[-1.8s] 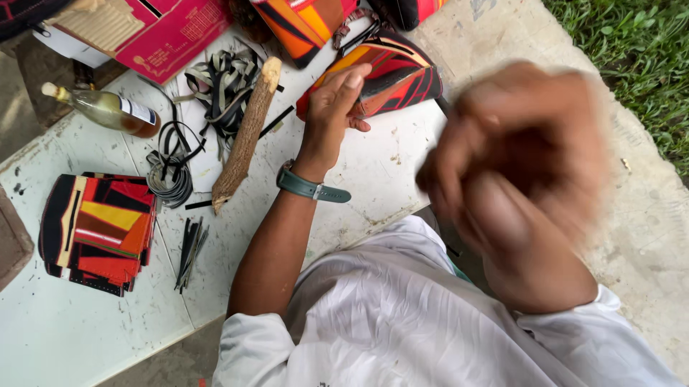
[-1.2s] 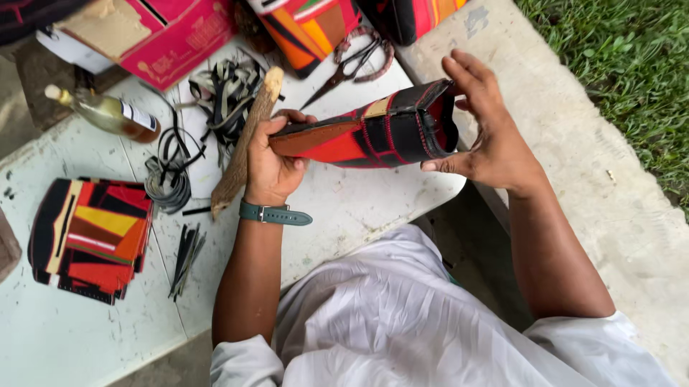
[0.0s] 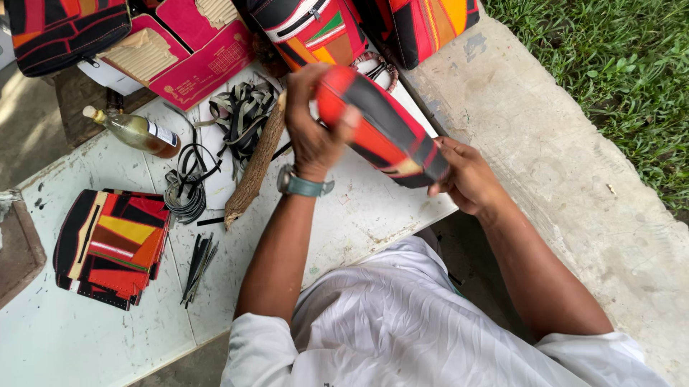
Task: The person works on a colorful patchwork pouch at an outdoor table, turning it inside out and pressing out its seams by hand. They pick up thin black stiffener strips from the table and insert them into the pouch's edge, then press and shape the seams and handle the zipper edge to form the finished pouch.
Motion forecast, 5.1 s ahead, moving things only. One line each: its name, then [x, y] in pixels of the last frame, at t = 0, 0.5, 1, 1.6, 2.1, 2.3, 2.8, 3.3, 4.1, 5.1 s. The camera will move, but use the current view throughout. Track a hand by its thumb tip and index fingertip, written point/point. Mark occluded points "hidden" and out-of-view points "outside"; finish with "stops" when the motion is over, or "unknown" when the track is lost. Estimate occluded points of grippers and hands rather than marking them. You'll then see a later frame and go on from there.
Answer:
red and black patchwork pouch: [379, 127] [322, 132] [336, 101] [370, 116] [404, 107] [406, 105] [411, 107] [410, 107] [409, 98] [400, 90]
left hand: [343, 106]/[319, 66] [287, 104]/[315, 95] [295, 84]/[283, 64] [399, 131]/[381, 87] [406, 118]/[416, 82] [414, 119]/[425, 76] [424, 118]/[431, 80] [422, 113]/[428, 80] [420, 104]/[425, 62] [397, 99]/[407, 48]
right hand: [436, 142]/[422, 144] outside/[461, 372] [403, 234]/[398, 230] [387, 140]/[399, 83] [433, 125]/[426, 92] [437, 119]/[430, 89] [439, 117]/[433, 91] [432, 119]/[433, 95] [430, 108]/[432, 77] [412, 95]/[414, 71]

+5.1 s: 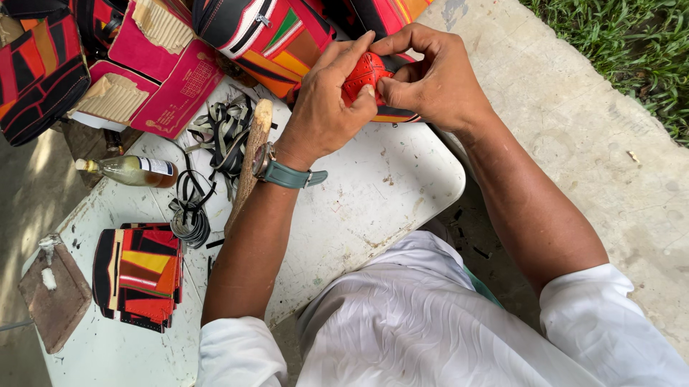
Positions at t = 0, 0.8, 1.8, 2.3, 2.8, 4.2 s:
red and black patchwork pouch: [368, 82] [370, 90] [380, 129] [384, 136] [380, 140] [304, 193]
left hand: [366, 92]/[366, 32] [394, 130]/[366, 34] [390, 186]/[384, 127] [390, 195]/[390, 136] [385, 195]/[385, 138] [367, 216]/[332, 170]
right hand: [382, 84]/[380, 57] [388, 102]/[379, 61] [406, 180]/[398, 154] [405, 194]/[400, 159] [409, 188]/[402, 151] [412, 146]/[409, 131]

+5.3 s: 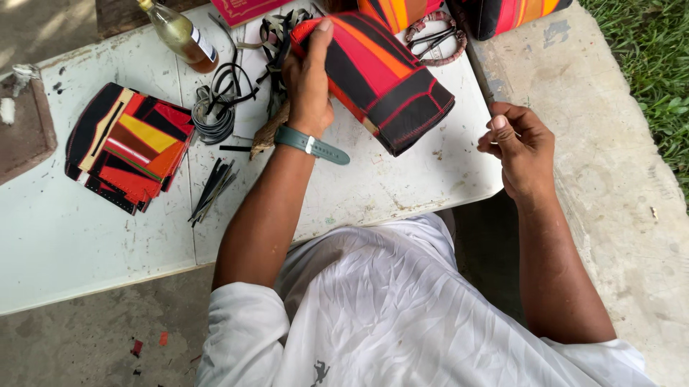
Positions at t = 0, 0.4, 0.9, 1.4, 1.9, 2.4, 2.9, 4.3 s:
red and black patchwork pouch: [375, 81] [396, 115] [407, 94] [401, 98] stops
wooden stick with bark: [270, 129] [270, 129] [270, 129] [270, 129] [270, 129] [270, 129] [326, 109] [280, 96]
left hand: [327, 27]/[334, 22] [421, 210]/[429, 172] [289, 178]/[285, 167] [199, 131]/[194, 126] [214, 102]/[207, 92] [291, 83]/[274, 50] [301, 119]/[290, 105] [300, 5]/outside
right hand: [497, 114]/[489, 108] [428, 114]/[427, 75] [448, 149]/[415, 112] [417, 304]/[421, 302] [400, 207]/[394, 200] [359, 172]/[353, 153] [325, 165]/[309, 136] [363, 314]/[352, 302]

